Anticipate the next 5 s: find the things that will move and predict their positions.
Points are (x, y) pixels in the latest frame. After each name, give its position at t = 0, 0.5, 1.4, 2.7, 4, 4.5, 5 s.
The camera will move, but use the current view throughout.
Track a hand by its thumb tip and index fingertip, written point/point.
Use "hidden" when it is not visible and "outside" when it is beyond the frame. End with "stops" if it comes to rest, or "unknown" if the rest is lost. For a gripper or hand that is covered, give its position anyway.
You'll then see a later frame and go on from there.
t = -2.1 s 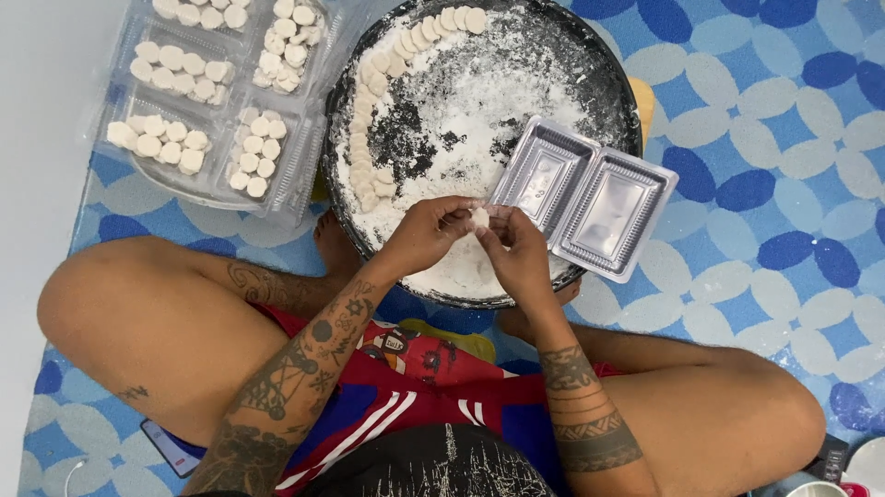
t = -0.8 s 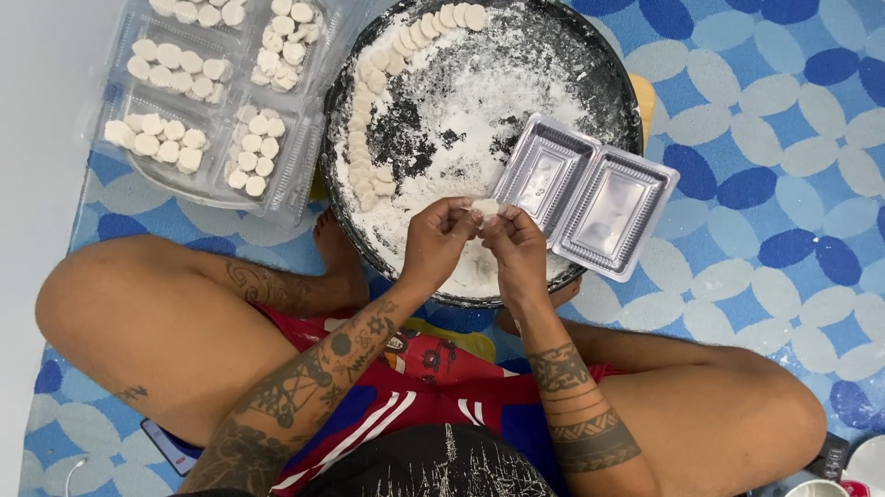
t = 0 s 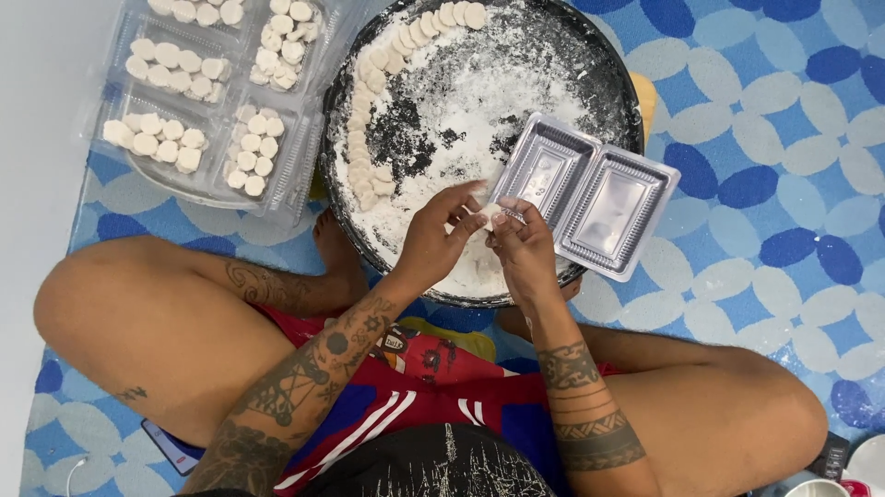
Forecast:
small white dough disc: (491, 213) (483, 220) (483, 211) (489, 222) (486, 211) (474, 221) (484, 211)
left hand: (483, 217)/(481, 192) (476, 221)/(477, 215) (472, 215)/(479, 214) (487, 228)/(489, 222) (479, 208)/(479, 209) (474, 213)/(472, 222) (476, 215)/(476, 212)
right hand: (498, 218)/(503, 203) (499, 218)/(496, 212) (499, 210)/(498, 204) (504, 210)/(490, 224) (492, 216)/(494, 208) (470, 226)/(484, 207) (492, 218)/(495, 204)

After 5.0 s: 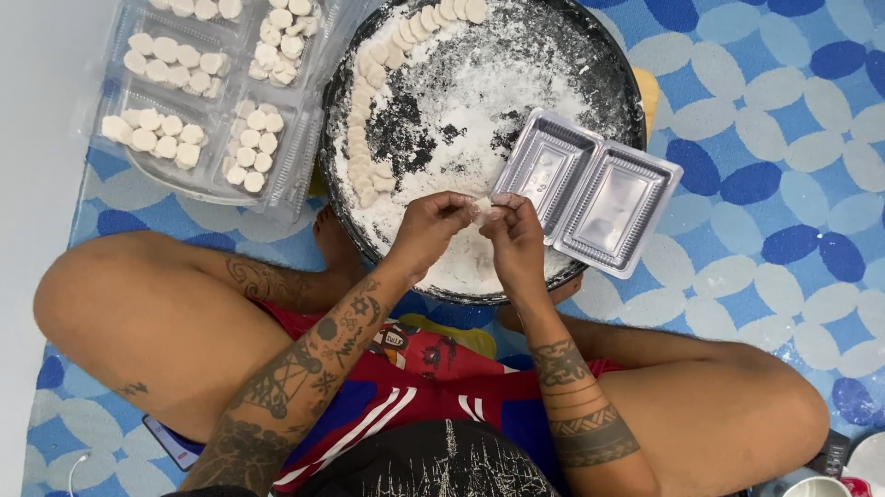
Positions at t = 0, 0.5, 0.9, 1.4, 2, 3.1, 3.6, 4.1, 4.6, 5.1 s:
small white dough disc: (484, 207) (478, 215) (419, 160) (372, 151) (380, 158) stops
floury lump of dough: hidden hidden (477, 252) (477, 252) (488, 243) (478, 235) (490, 237) (482, 234) (485, 237) (478, 246)
left hand: (477, 211)/(477, 207) (469, 218)/(473, 216) (413, 162)/(417, 161) (375, 150)/(365, 143) (390, 157)/(387, 148) (467, 218)/(484, 207) (477, 212)/(488, 204) (469, 204)/(479, 198) (475, 210)/(486, 201) (434, 188)/(440, 174)
right hand: (493, 214)/(496, 199) (480, 222)/(489, 206) (496, 216)/(492, 219) (479, 259)/(489, 241) (475, 268)/(495, 241) (483, 218)/(473, 232) (494, 232)/(487, 237) (494, 234)/(480, 226) (486, 223)/(491, 216) (468, 253)/(478, 241)

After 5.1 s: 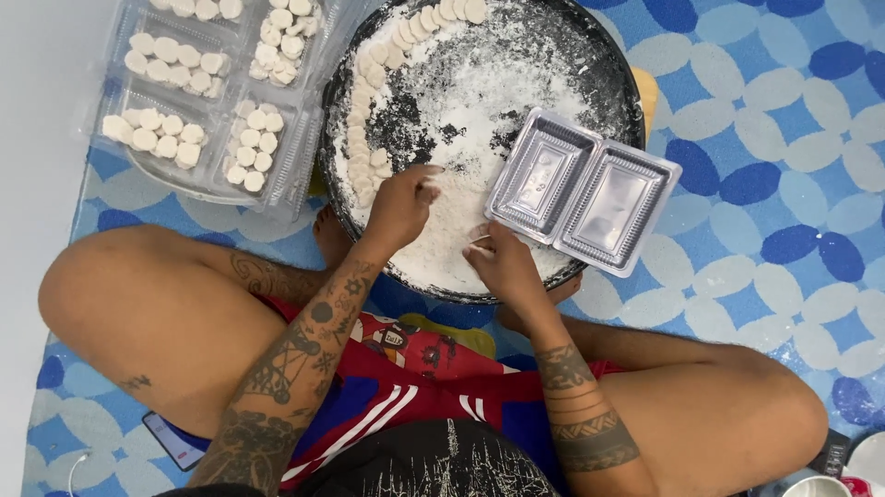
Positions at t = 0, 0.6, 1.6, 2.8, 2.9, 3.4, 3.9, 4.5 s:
small white dough disc: (433, 179) (424, 197) (467, 212) (483, 212) (484, 215) (478, 203) (483, 202) (490, 218)
left hand: (434, 189)/(440, 175) (434, 219)/(432, 203) (458, 214)/(459, 203) (476, 218)/(480, 200) (480, 220)/(481, 204) (471, 212)/(468, 202) (479, 214)/(478, 206) (482, 228)/(481, 224)
right hand: (468, 254)/(478, 241) (472, 250)/(479, 241) (467, 237)/(476, 216) (486, 220)/(489, 215) (491, 219)/(488, 219) (519, 207)/(512, 208) (490, 216)/(488, 207) (503, 214)/(488, 225)

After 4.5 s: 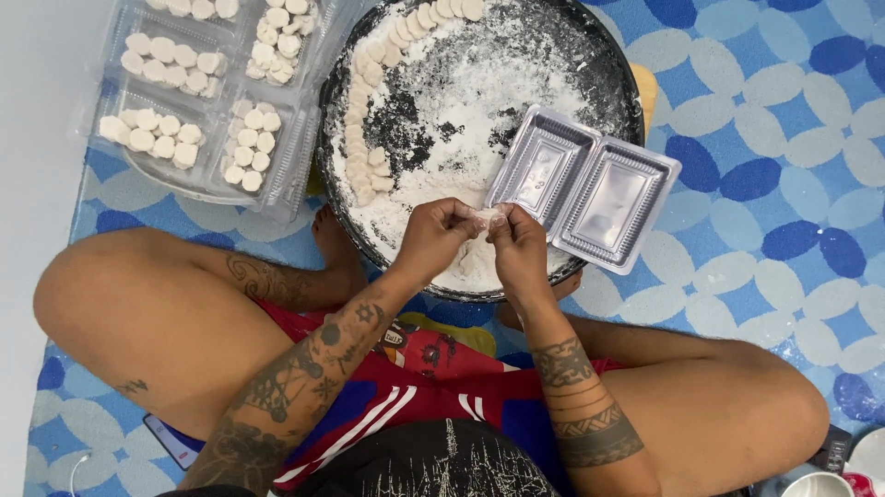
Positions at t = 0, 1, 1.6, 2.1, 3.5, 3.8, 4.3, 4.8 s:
small white dough disc: (487, 215) (481, 210) (484, 207) (490, 217) (487, 212) (488, 207) (485, 210) (417, 160)
left hand: (479, 226)/(477, 221) (471, 204)/(474, 214) (476, 216)/(478, 210) (477, 221)/(478, 217) (476, 219)/(478, 213) (480, 210)/(480, 208) (474, 205)/(480, 213) (416, 166)/(420, 165)
right hand: (499, 211)/(484, 222) (484, 215)/(498, 188) (491, 213)/(494, 191) (501, 213)/(489, 215) (493, 212)/(488, 220) (494, 209)/(491, 214) (484, 220)/(495, 199) (464, 238)/(466, 224)

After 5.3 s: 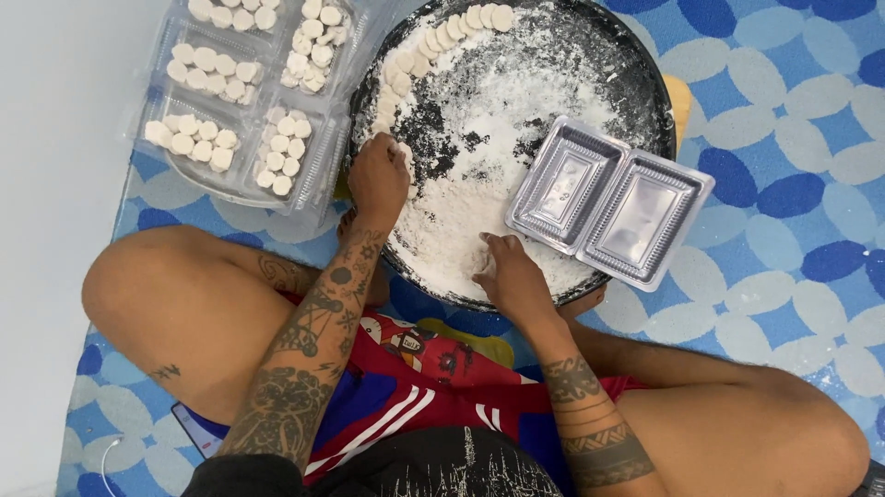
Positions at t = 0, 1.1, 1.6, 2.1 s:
floury lump of dough: (483, 260) (495, 244) (518, 222) (518, 236)
left hand: (396, 148)/(393, 147) (469, 265)/(477, 233) (509, 253)/(499, 202) (489, 232)/(502, 223)
right hand: (479, 278)/(485, 241) (491, 256)/(501, 238) (528, 222)/(536, 217) (500, 238)/(511, 228)

